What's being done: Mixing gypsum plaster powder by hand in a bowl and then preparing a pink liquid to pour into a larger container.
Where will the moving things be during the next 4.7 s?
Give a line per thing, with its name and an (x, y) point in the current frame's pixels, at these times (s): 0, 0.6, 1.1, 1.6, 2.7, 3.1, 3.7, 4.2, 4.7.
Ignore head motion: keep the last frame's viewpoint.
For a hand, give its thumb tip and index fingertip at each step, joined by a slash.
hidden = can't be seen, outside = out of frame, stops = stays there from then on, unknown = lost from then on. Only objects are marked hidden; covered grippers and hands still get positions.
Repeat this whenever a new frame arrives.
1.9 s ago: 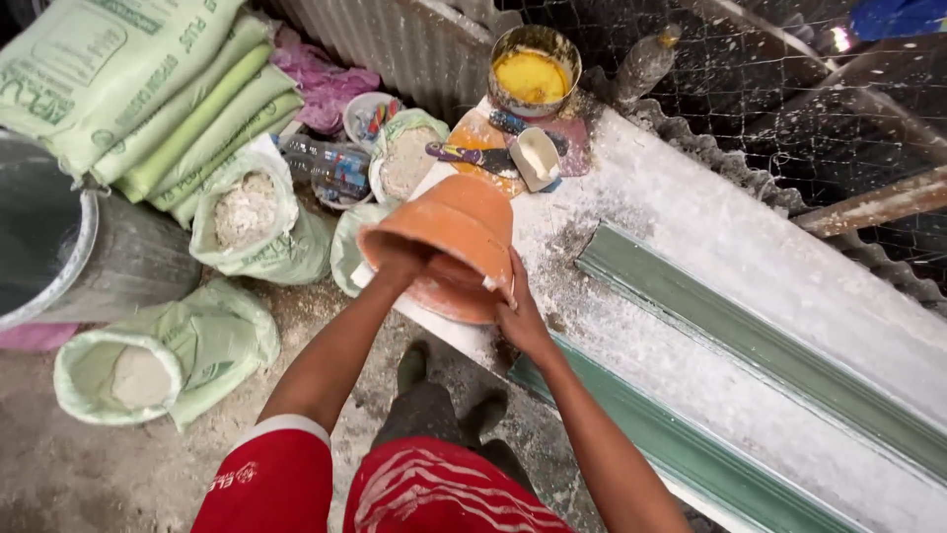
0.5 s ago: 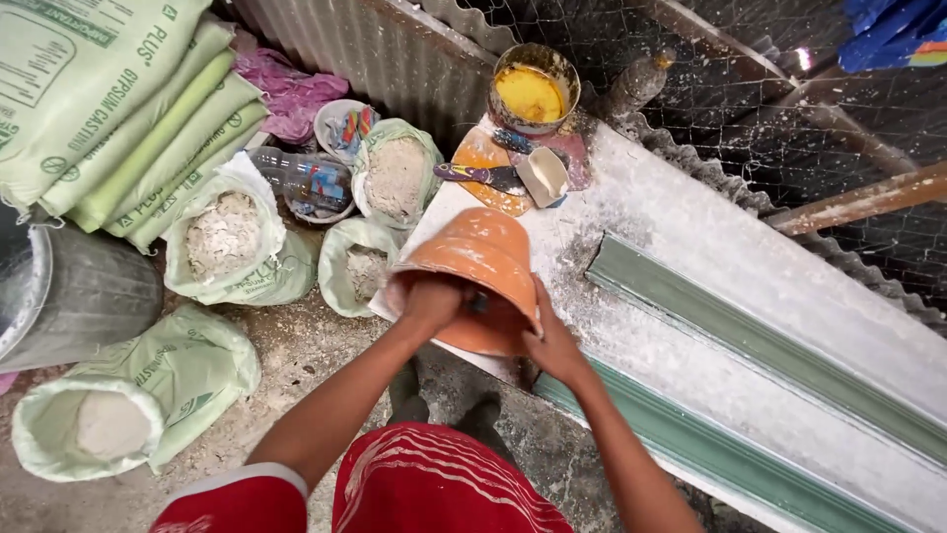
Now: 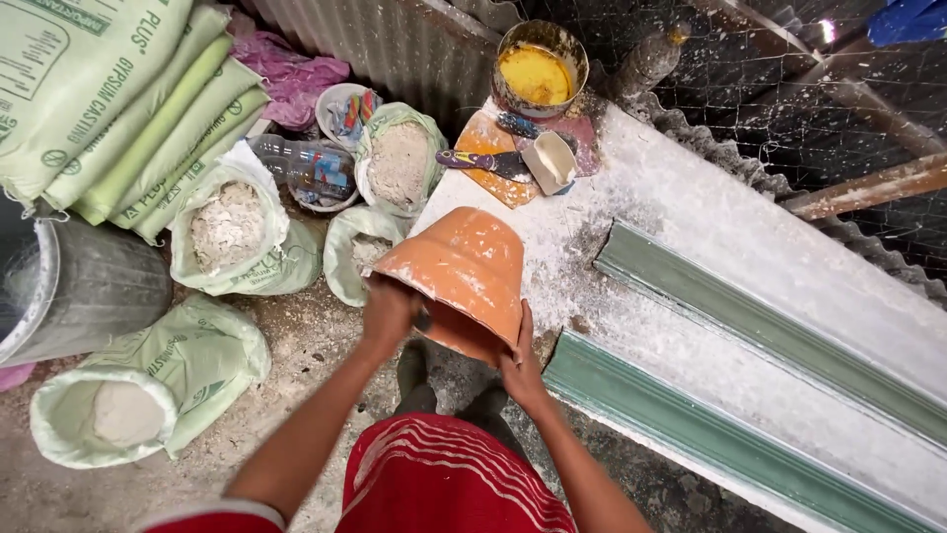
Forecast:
orange plastic bucket: (456, 278) (463, 277) (475, 281) (471, 282) (488, 360) (472, 350) (439, 321) (442, 323) (484, 311)
wooden-handled paintbrush: (422, 317) (464, 353) (465, 303) (462, 338) (478, 354) (485, 360) (448, 332) (422, 321) (451, 254)
left hand: (446, 309)/(442, 304) (482, 333)/(476, 342) (492, 315)/(491, 318) (508, 335)/(487, 314) (483, 308)/(476, 320) (489, 323)/(494, 326) (431, 336)/(425, 339) (411, 337)/(417, 300) (491, 241)/(487, 247)
right hand: (503, 350)/(526, 296) (501, 353)/(531, 298) (509, 348)/(525, 305) (519, 333)/(539, 288) (494, 294)/(472, 277) (471, 274)/(453, 265) (439, 235)/(427, 231) (455, 235)/(435, 227) (531, 254)/(516, 232)

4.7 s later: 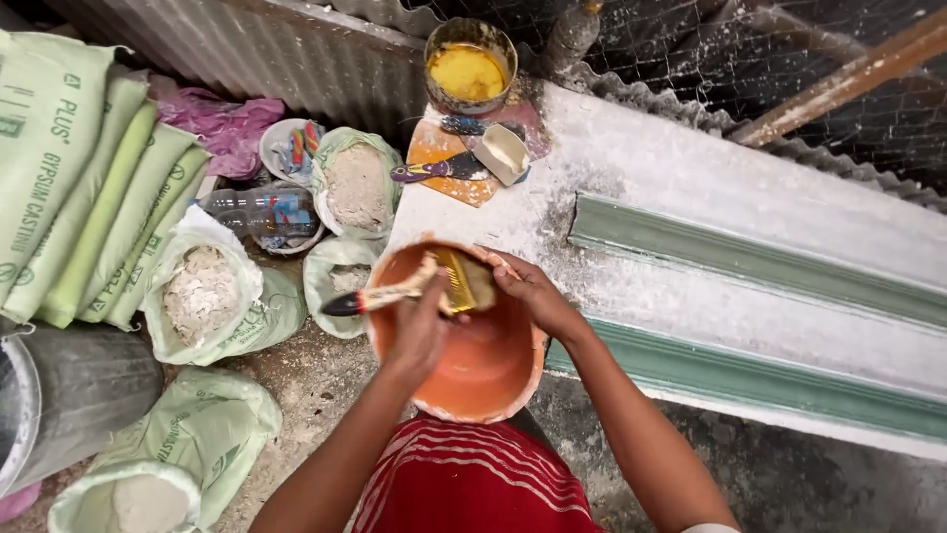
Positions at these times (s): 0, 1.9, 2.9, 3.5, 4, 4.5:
orange plastic bucket: (459, 335) (832, 496) outside outside outside outside
left hand: (449, 268)/(447, 273) (801, 280)/(815, 270) outside outside outside outside
right hand: (489, 270)/(470, 251) outside outside outside outside outside

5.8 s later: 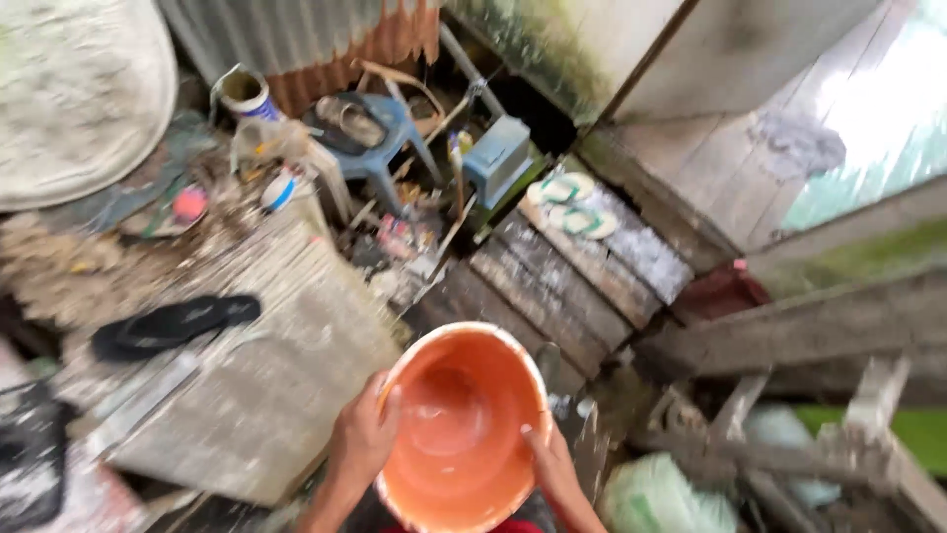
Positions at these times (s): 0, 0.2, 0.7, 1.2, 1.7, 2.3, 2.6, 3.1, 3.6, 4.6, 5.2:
orange plastic bucket: (460, 426) (499, 386) (546, 324) (513, 272) (467, 286) (426, 410) (428, 411) (418, 364) stops
pink water dipper: outside outside outside outside hidden hidden hidden hidden hidden outside (328, 477)
left hand: (397, 392)/(396, 380) (432, 384)/(416, 371) (497, 373)/(480, 369) (490, 334)/(470, 343) (497, 343)/(482, 356) (467, 431)/(465, 442) (460, 431)/(472, 454) (232, 392)/(185, 421) (109, 418)/(57, 445) outside (424, 465)/(418, 453)
right hand: (525, 427)/(523, 405) (553, 373)/(545, 361) (566, 275)/(548, 274) (514, 221)/(499, 225) (434, 242)/(424, 247) (416, 306)/(408, 309) (411, 312)/(402, 319) (454, 248)/(429, 261) (440, 261)/(427, 267) (353, 224)/(337, 192) (336, 293)/(309, 269)

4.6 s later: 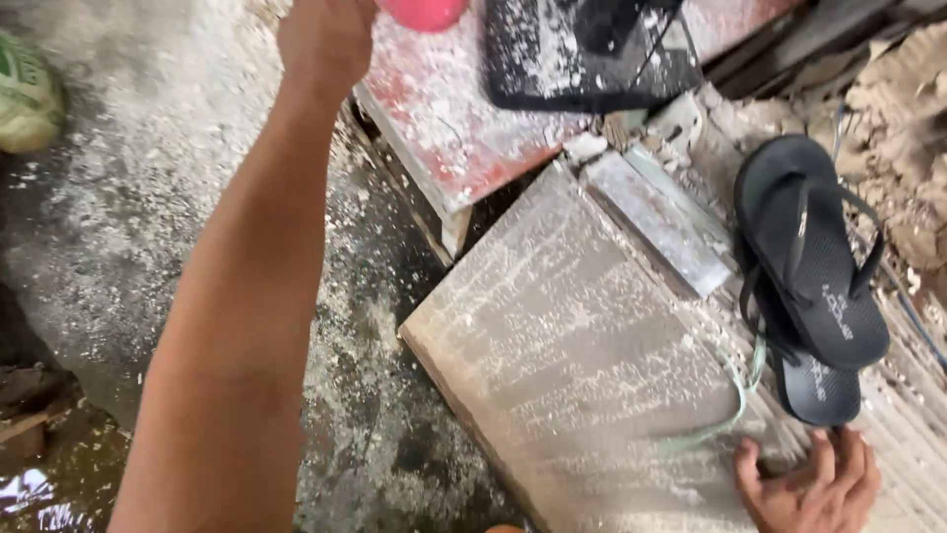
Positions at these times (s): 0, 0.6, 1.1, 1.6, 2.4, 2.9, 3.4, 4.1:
pink water dipper: (422, 12) (389, 377) outside (666, 451) (674, 465) stops
left hand: outside (380, 490)/(400, 479) outside (625, 465)/(605, 465) (609, 474)/(607, 481) (618, 482)/(610, 493) (617, 480)/(609, 494) (613, 476)/(607, 487)
right hand: (750, 436)/(820, 430) (634, 388)/(673, 358) outside outside/(768, 501) (757, 459)/(764, 482) (804, 507)/(776, 476) (801, 502)/(773, 475) (795, 494)/(767, 464)

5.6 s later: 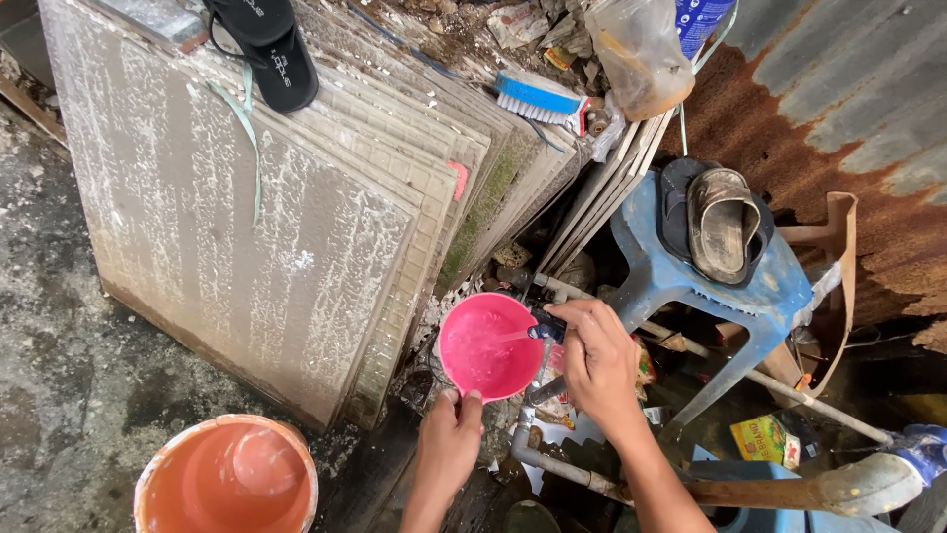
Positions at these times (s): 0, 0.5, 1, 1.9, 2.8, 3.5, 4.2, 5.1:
dark tap handle: (550, 323) (550, 321) (550, 322) (557, 333) (557, 346) stops
left hand: (472, 390)/(477, 410) (481, 390)/(480, 404) (465, 392)/(471, 419) (473, 395)/(479, 412) (470, 403)/(473, 429) stops
right hand: (584, 330)/(552, 311) (588, 329)/(555, 311) (589, 330)/(554, 313) (597, 343)/(560, 323) (598, 354)/(561, 334) stops

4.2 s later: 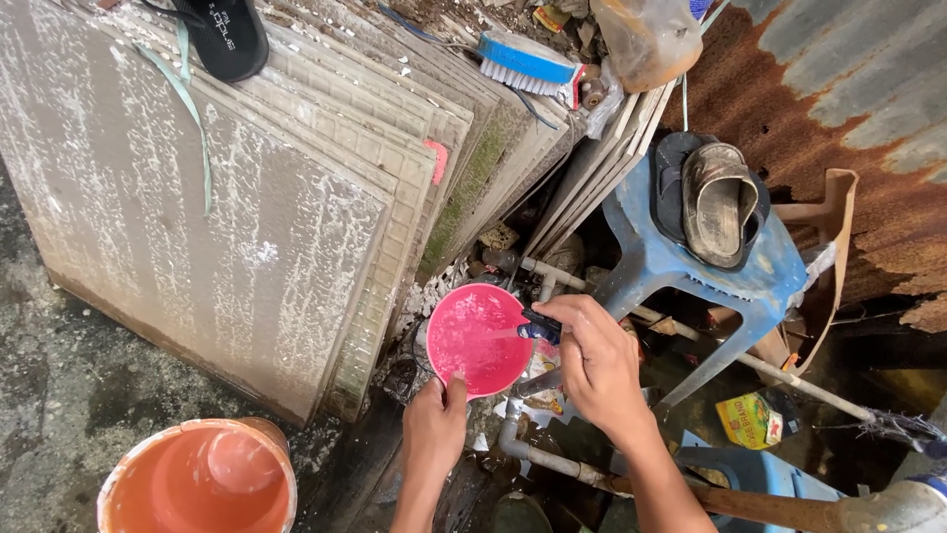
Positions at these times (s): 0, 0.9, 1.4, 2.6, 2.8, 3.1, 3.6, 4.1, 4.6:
pink water dipper: (479, 341) (482, 339) (483, 342) (481, 345) (481, 344) (480, 346) (480, 345) (446, 365) (293, 444)
dark tap handle: (543, 323) (543, 323) (542, 324) (545, 329) (543, 330) (542, 331) (555, 331) (666, 330) hidden
left hand: (458, 378)/(461, 409) (459, 380)/(465, 410) (460, 381)/(464, 410) (458, 383)/(461, 413) (457, 384)/(463, 414) (456, 384)/(459, 414) (456, 385)/(454, 419) (427, 415)/(416, 459) (299, 503)/(331, 525)
right hand: (582, 331)/(541, 309) (581, 330)/(541, 309) (581, 329)/(541, 310) (585, 336)/(544, 316) (583, 339)/(542, 318) (581, 338)/(538, 319) (591, 346)/(566, 371) (631, 400)/(636, 443) (360, 428)/(381, 419)

